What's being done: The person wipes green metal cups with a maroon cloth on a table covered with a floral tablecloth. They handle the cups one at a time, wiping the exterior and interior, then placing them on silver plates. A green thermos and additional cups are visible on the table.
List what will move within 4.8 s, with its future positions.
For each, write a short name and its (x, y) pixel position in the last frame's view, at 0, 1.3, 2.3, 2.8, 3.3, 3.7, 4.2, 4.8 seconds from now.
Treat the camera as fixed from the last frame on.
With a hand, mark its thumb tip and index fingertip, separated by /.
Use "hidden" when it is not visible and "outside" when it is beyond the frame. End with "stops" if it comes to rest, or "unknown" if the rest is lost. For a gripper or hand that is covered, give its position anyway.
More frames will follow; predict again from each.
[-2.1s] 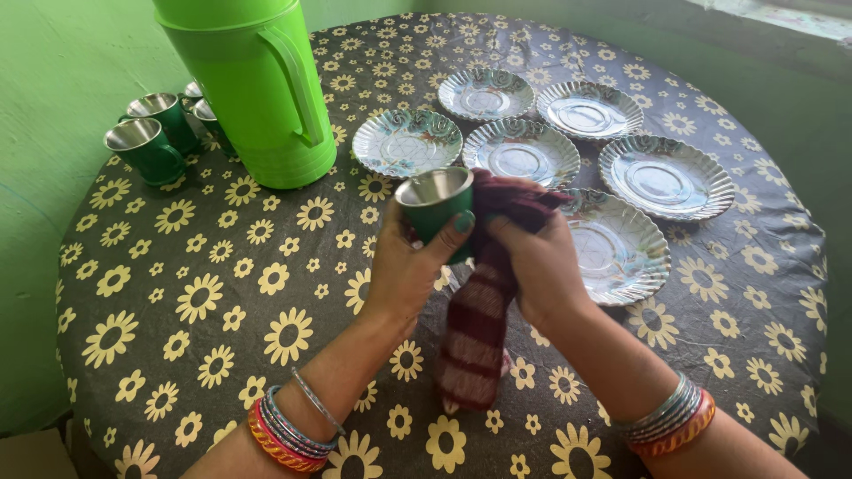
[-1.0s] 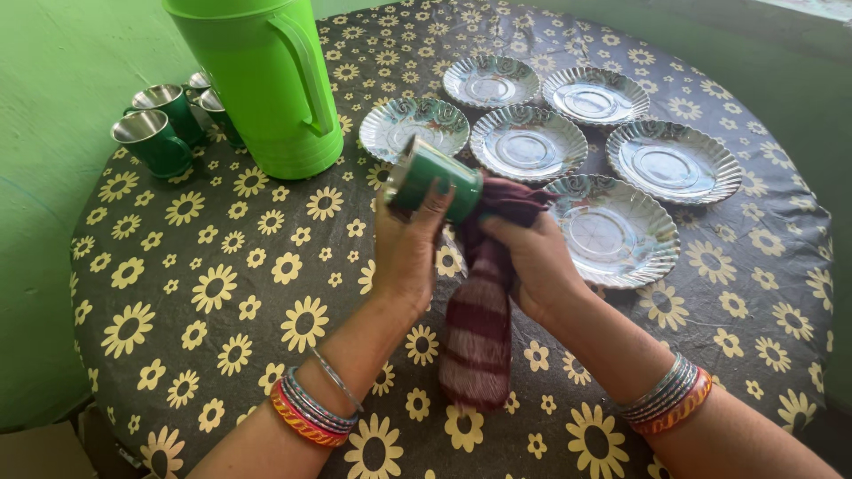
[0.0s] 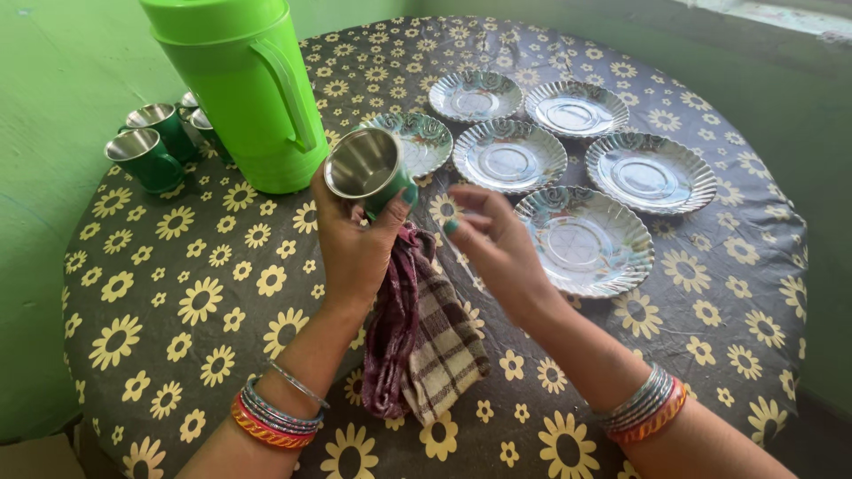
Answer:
green metal cup: (370, 174) (455, 103) (457, 131) (452, 100) stops
green metal cup: (145, 161) (145, 161) (145, 161) (145, 161) (258, 191) (269, 214) (333, 193) (397, 215)
maroon checked cloth: (418, 330) (418, 330) (418, 330) (418, 330) (418, 330) (418, 330) (444, 324) (453, 272)
left hand: (410, 192)/(350, 147) (470, 132)/(435, 78) (465, 145)/(449, 85) (322, 224)/(334, 207) (287, 186)/(279, 187) (282, 198)/(274, 209) (346, 174)/(340, 180) (376, 163)/(394, 197)
right hand: (443, 228)/(449, 191) (474, 121)/(467, 108) (470, 143)/(457, 98) (365, 220)/(346, 206) (296, 224)/(292, 178) (303, 240)/(280, 214) (414, 270)/(432, 192) (446, 210)/(443, 172)

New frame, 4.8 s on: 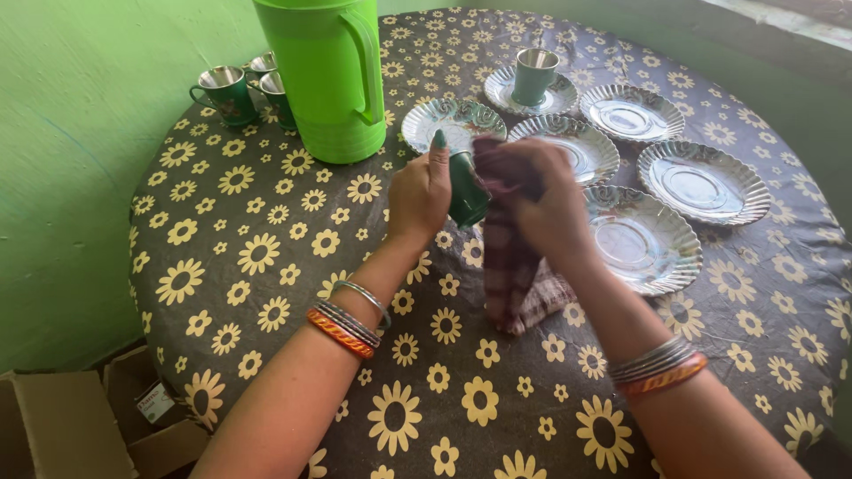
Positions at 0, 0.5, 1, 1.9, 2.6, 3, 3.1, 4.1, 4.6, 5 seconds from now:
green metal cup: (463, 189) (485, 226) (491, 211) (467, 188) (485, 210) (487, 216) (492, 207) (497, 214) (512, 188) (507, 187)
maroon checked cloth: (514, 246) (504, 282) (524, 265) (518, 287) (517, 269) (513, 272) (531, 262) (520, 266) (531, 244) (531, 242)
left hand: (440, 142)/(446, 180) (454, 164)/(472, 190) (446, 168)/(466, 198) (418, 151)/(441, 172) (443, 161)/(460, 188) (450, 160)/(478, 186) (449, 159)/(474, 198) (469, 163)/(495, 187) (496, 184)/(477, 159) (492, 182)/(482, 161)
right hand: (503, 193)/(506, 156) (487, 221)/(480, 203) (500, 189)/(501, 180) (483, 224)/(479, 205) (501, 198)/(492, 181) (493, 204)/(491, 181) (503, 193)/(498, 173) (513, 198)/(511, 177) (543, 180)/(553, 155) (537, 177)/(543, 147)

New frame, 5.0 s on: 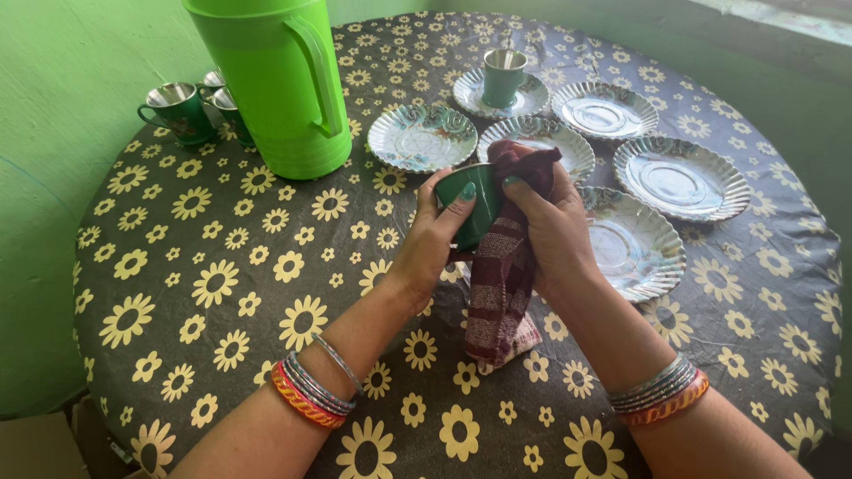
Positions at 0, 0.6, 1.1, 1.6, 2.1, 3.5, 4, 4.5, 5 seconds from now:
green metal cup: (469, 205) (475, 195) (478, 196) (475, 195) (459, 202) (435, 183) (470, 205) (458, 203) (445, 189)
maroon checked cloth: (503, 259) (513, 262) (510, 259) (507, 263) (488, 274) (491, 275) (505, 270) (496, 275) (498, 279)
left hand: (464, 192)/(455, 169) (452, 188)/(449, 159) (452, 186)/(454, 157) (464, 192)/(457, 158) (476, 204)/(450, 169) (429, 177)/(413, 160) (466, 195)/(450, 163) (462, 190)/(440, 170) (435, 176)/(429, 173)
right hand: (511, 184)/(516, 152) (516, 183)/(512, 166) (522, 181)/(524, 159) (517, 183)/(519, 154) (496, 198)/(501, 161) (478, 217)/(480, 184) (505, 200)/(507, 169) (492, 207)/(486, 183) (483, 213)/(478, 186)

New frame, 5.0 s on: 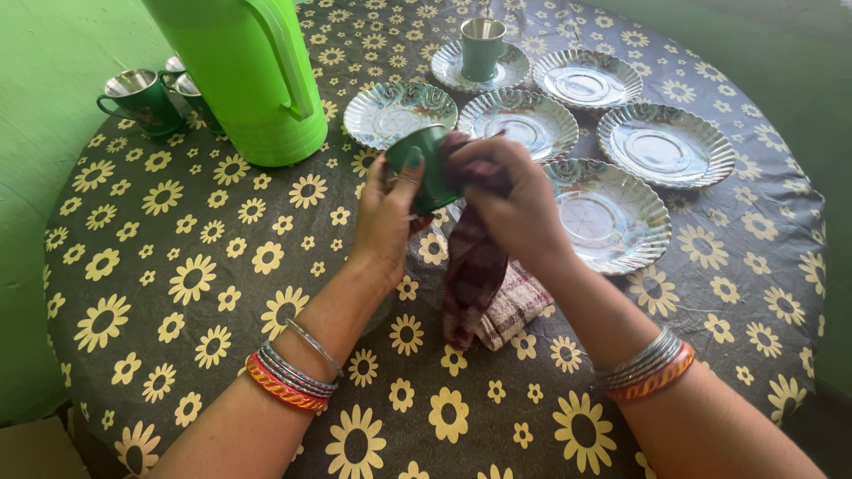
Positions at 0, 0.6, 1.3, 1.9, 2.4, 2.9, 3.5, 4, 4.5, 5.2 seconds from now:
green metal cup: (425, 169) (422, 172) (451, 185) (439, 186) (439, 193) (435, 183) (440, 180) (404, 165) stops
maroon checked cloth: (482, 259) (468, 264) (485, 250) (467, 253) (476, 256) (480, 258) (486, 252) (457, 268) (466, 263) (471, 266)
left hand: (412, 156)/(407, 153) (421, 159)/(411, 153) (441, 170)/(450, 170) (440, 169)/(444, 157) (443, 171)/(445, 154) (432, 164)/(428, 144) (438, 177)/(408, 149) (396, 149)/(392, 150) (402, 154)/(390, 161) (404, 155)/(389, 151)
right hand: (464, 192)/(458, 164) (461, 195)/(454, 171) (485, 170)/(483, 136) (475, 180)/(472, 148) (478, 180)/(478, 146) (475, 185)/(473, 149) (486, 172)/(484, 143) (457, 209)/(454, 174) (465, 195)/(460, 173) (460, 207)/(472, 163)

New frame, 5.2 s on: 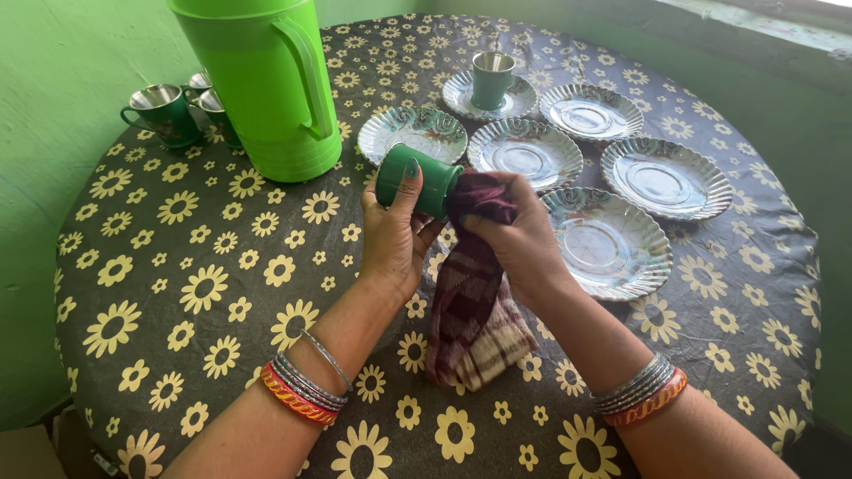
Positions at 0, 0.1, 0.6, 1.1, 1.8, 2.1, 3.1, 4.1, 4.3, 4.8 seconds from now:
maroon checked cloth: (474, 282) (473, 273) (466, 278) (467, 274) (456, 296) (453, 292) (454, 290) (456, 293) (460, 279) (473, 289)
left hand: (413, 172)/(397, 168) (421, 174)/(399, 173) (428, 175)/(408, 173) (431, 174)/(412, 170) (417, 173)/(398, 168) (412, 171)/(393, 170) (419, 175)/(393, 170) (414, 175)/(395, 176) (421, 176)/(403, 176) (416, 172)/(367, 157)
right hand: (465, 223)/(478, 182) (472, 214)/(491, 178) (465, 220)/(480, 198) (468, 207)/(486, 192) (462, 217)/(469, 195) (448, 230)/(464, 196) (458, 218)/(472, 195) (459, 224)/(472, 192) (464, 210)/(477, 184) (470, 218)/(471, 191)

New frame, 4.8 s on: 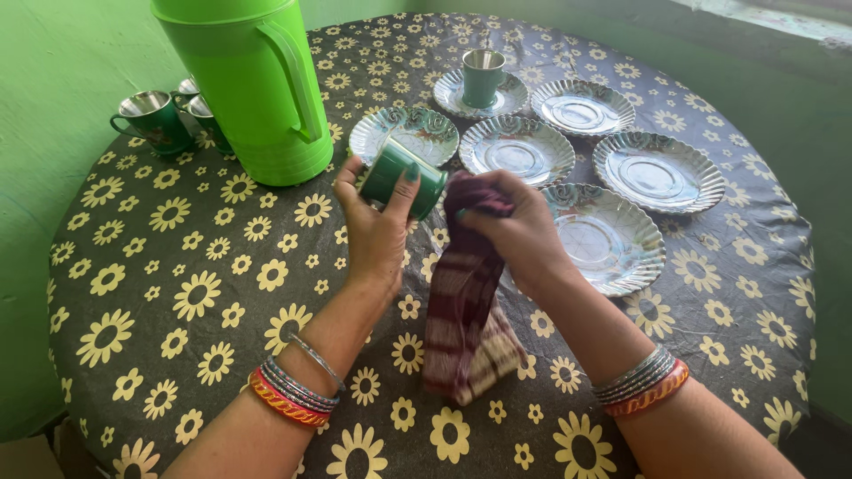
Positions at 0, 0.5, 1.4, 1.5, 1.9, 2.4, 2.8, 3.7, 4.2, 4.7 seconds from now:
green metal cup: (403, 181) (451, 201) (451, 224) (448, 231) (433, 223) (443, 229) (445, 229) (444, 231) (425, 235) (451, 233)
maroon checked cloth: (467, 290) (476, 278) (502, 306) (511, 309) (487, 321) (493, 316) (496, 317) (498, 315) (482, 335) (497, 325)
left hand: (408, 175)/(361, 160) (452, 237)/(441, 159) (465, 244)/(458, 173) (453, 219)/(448, 170) (411, 175)/(430, 187) (413, 192)/(428, 174) (435, 184)/(438, 177) (450, 197)/(440, 169) (411, 183)/(427, 188) (427, 192)/(439, 181)
right hand: (463, 219)/(464, 193) (485, 205)/(504, 173) (471, 212)/(466, 211) (472, 208)/(465, 214) (437, 256)/(437, 214) (456, 208)/(446, 220) (462, 198)/(454, 221) (460, 215)/(453, 224) (424, 258)/(434, 232) (469, 199)/(454, 230)

